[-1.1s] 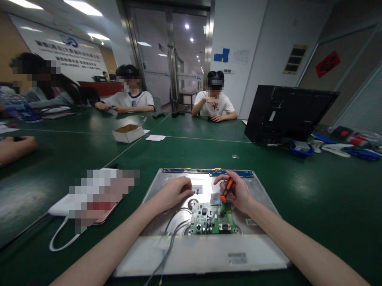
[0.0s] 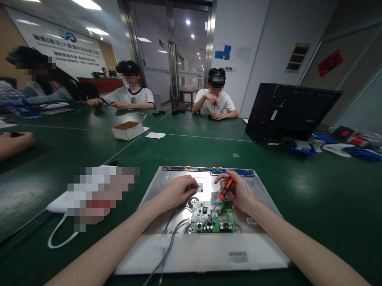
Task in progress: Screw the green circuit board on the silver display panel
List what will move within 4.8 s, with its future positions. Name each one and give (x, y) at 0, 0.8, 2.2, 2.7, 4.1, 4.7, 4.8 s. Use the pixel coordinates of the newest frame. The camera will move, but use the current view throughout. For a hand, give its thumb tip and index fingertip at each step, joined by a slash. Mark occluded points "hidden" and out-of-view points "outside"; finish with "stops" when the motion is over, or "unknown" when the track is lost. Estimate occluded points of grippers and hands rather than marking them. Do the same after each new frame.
orange and black screwdriver: (226, 190) (227, 187) (226, 189) (226, 189) (225, 188) (225, 174) (224, 170)
left hand: (194, 190)/(196, 192) (196, 204)/(195, 202) stops
right hand: (224, 170)/(217, 184) (227, 166)/(221, 180) (226, 168)/(220, 181) (226, 169)/(220, 182) (226, 166)/(220, 181) (228, 163)/(226, 174) (223, 164)/(226, 170)

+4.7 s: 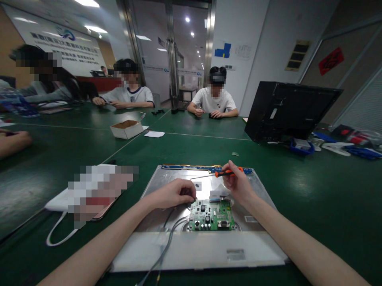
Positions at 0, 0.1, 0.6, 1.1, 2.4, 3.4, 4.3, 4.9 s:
orange and black screwdriver: (223, 172) (222, 169) (207, 144) (204, 170) (197, 173) (198, 173) (200, 174) (202, 174)
right hand: (226, 161)/(225, 172) (221, 162)/(225, 168) (197, 151)/(197, 135) (198, 179)/(198, 168) (192, 181)/(191, 169) (193, 181)/(195, 172) (200, 179)/(197, 175) (200, 178)/(198, 175)

